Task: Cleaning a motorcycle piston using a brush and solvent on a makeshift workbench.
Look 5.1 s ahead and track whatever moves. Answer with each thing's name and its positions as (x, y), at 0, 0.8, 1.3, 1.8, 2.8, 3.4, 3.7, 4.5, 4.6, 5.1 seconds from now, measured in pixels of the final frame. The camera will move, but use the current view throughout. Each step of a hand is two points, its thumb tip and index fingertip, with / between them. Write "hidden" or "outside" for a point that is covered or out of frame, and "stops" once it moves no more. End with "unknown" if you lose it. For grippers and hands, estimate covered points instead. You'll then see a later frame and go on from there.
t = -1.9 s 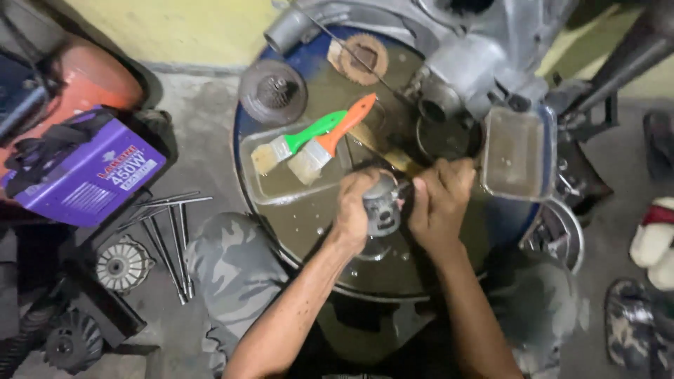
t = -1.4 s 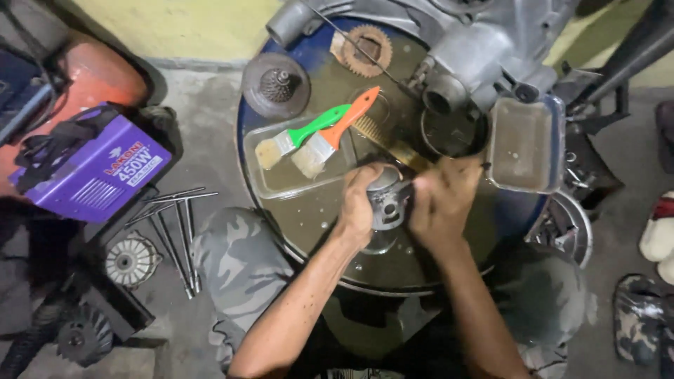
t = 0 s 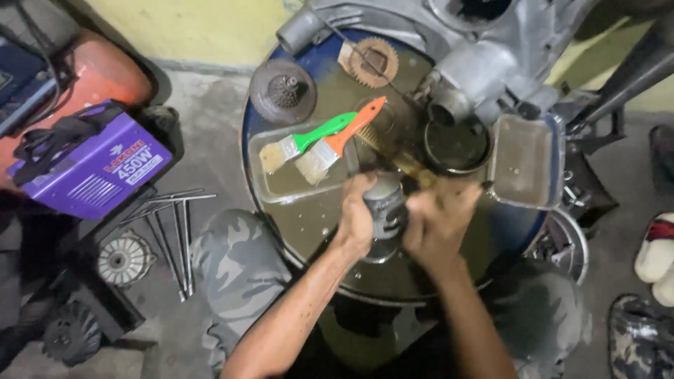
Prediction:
silver metal piston: (386, 207) (386, 207) (389, 208) (387, 210) (389, 211) (383, 208) (362, 173) (362, 181) (358, 179) (335, 168)
black toothbrush: (438, 196) (433, 187) (434, 187) (434, 191) (434, 191) (442, 184) (438, 179) (411, 198) (410, 202) (431, 206)
left hand: (375, 172)/(382, 173) (374, 177)/(397, 177) (379, 175)/(403, 175) (378, 178)/(400, 175) (380, 179)/(403, 178) (371, 171)/(396, 181) (386, 176)/(367, 145) (346, 169)/(371, 147) (348, 165)/(369, 143) (332, 153)/(352, 141)
right hand: (410, 200)/(412, 205) (421, 189)/(418, 203) (422, 189)/(415, 200) (424, 195)/(418, 204) (427, 194)/(422, 201) (452, 174)/(438, 188) (432, 184)/(432, 175) (409, 208)/(407, 203) (409, 211)/(407, 204) (427, 217)/(425, 208)

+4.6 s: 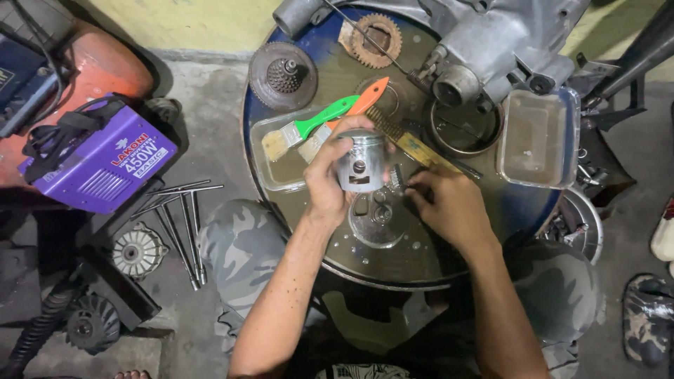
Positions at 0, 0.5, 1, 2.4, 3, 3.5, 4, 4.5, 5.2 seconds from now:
silver metal piston: (360, 161) (337, 150) (332, 154) (389, 174) (384, 188) (385, 187) (384, 185) (390, 190) (390, 175)
black toothbrush: (415, 184) (437, 188) (434, 184) (446, 151) (423, 183) (423, 177) (420, 175) (461, 161) (446, 171)
left hand: (349, 147)/(371, 123) (333, 135)/(353, 122) (288, 118)/(347, 119) (382, 136)/(396, 143) (382, 156)/(397, 162) (369, 150)/(390, 162) (380, 149)/(399, 163) (388, 156)/(410, 170) (428, 186)/(400, 151)
right hand: (414, 194)/(412, 186) (432, 200)/(431, 190) (442, 193)/(440, 195) (418, 153)/(417, 158) (395, 187)/(400, 185) (394, 180)/(406, 190) (393, 179)/(404, 192) (446, 132)/(455, 170) (448, 135)/(460, 174)

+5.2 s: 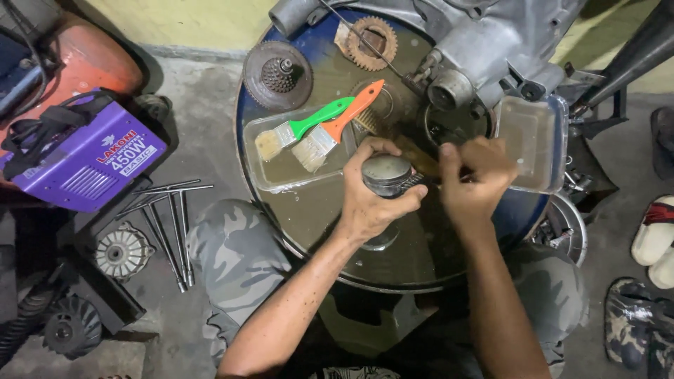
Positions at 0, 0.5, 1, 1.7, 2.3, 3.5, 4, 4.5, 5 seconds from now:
black toothbrush: (442, 176) (451, 164) (436, 173) (446, 167) (446, 171) (433, 172) (443, 165) (439, 175) (448, 174)
left hand: (425, 190)/(398, 156) (404, 166)/(396, 156) (387, 158)/(409, 168) (379, 162)/(401, 166) (378, 165)/(401, 170) (374, 154)/(399, 159) (375, 146)/(389, 152) (374, 146)/(389, 151) (360, 136)/(394, 142)
right hand: (445, 141)/(455, 180) (459, 136)/(475, 178) (400, 169)/(436, 187) (414, 153)/(437, 192) (413, 165)/(418, 199) (413, 163)/(415, 201) (438, 144)/(435, 190) (427, 148)/(430, 197) (430, 151)/(435, 197)

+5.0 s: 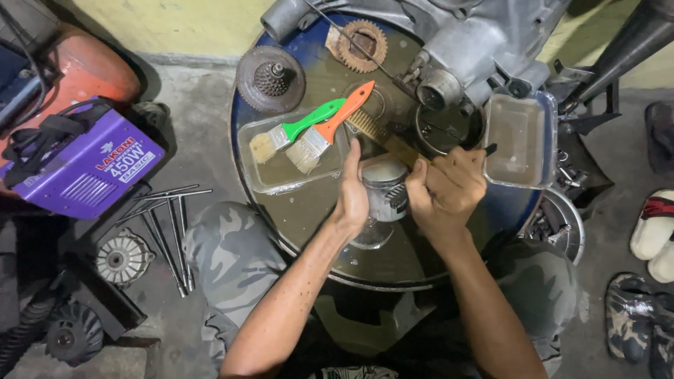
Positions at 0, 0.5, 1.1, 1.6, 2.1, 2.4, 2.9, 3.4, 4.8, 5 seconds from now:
silver metal piston: (385, 191) (386, 191) (382, 187) (380, 188) (376, 184) (380, 187) (362, 175) (356, 156) (383, 168) (390, 173)
black toothbrush: (440, 173) (445, 164) (444, 158) (436, 158) (417, 171) (433, 164) (443, 158) (398, 167) (432, 167) (439, 165)
left hand: (355, 137)/(389, 143) (372, 153)/(395, 161) (364, 158)/(384, 164) (367, 159)/(392, 163) (354, 153)/(370, 162) (362, 156)/(374, 163) (344, 136)/(377, 144) (341, 107)/(352, 117) (368, 139)/(390, 134) (376, 141)/(393, 140)
right hand: (422, 151)/(428, 196) (438, 144)/(434, 186) (431, 135)/(432, 177) (423, 135)/(427, 174) (402, 147)/(409, 191) (413, 148)/(414, 188) (434, 142)/(440, 176) (391, 173)/(394, 162) (402, 170)/(404, 167) (418, 169)/(417, 165)

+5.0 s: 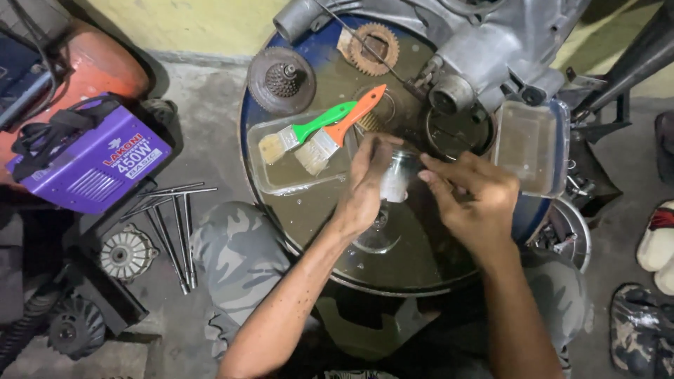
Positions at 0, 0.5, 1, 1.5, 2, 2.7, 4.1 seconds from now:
silver metal piston: (397, 176) (391, 178) (394, 174) (396, 179) (399, 179) (396, 190) (393, 195)
black toothbrush: (448, 168) (446, 170) (464, 158) (467, 165) (471, 165) (453, 166) (448, 180)
left hand: (384, 143)/(400, 143) (371, 146)/(396, 144) (397, 149)/(405, 140) (397, 161)/(399, 143) (400, 162)/(403, 144) (388, 153)/(406, 155) (369, 154)/(397, 161)
right hand: (426, 172)/(426, 168) (423, 169)/(428, 167) (447, 172)/(429, 176) (444, 169)/(448, 194) (438, 174)/(440, 190) (425, 176)/(429, 186) (414, 187)/(415, 198)

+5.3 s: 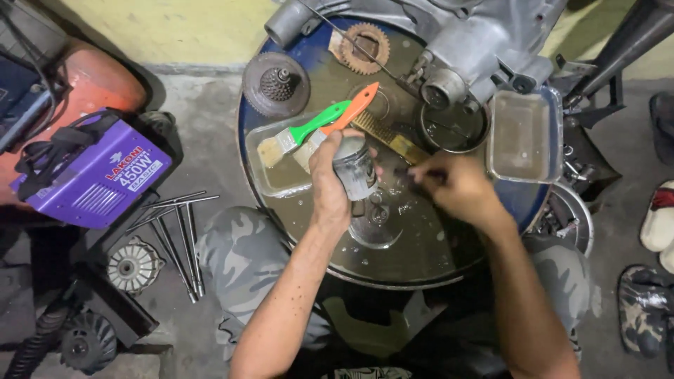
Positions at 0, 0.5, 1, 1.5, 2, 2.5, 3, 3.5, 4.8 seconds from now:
silver metal piston: (356, 167) (376, 191) (371, 191) (375, 192) (377, 191) (374, 178) (376, 170) (394, 175) (424, 163)
black toothbrush: (432, 176) (419, 175) (436, 167) (430, 169) (410, 189) (465, 156) (438, 164) (429, 183) (496, 158)
left hand: (332, 133)/(358, 136) (362, 154)/(388, 161) (359, 150)/(382, 160) (366, 156)/(390, 168) (368, 158)/(385, 165) (372, 148)/(376, 148) (404, 181)/(391, 151) (404, 189)/(407, 153) (433, 193)/(433, 141)
right hand: (425, 184)/(419, 179) (394, 186)/(385, 187) (412, 174)/(406, 177) (408, 175)/(401, 180) (385, 195)/(382, 200) (440, 153)/(443, 157) (435, 166)/(416, 148) (397, 193)/(417, 144) (485, 176)/(488, 119)

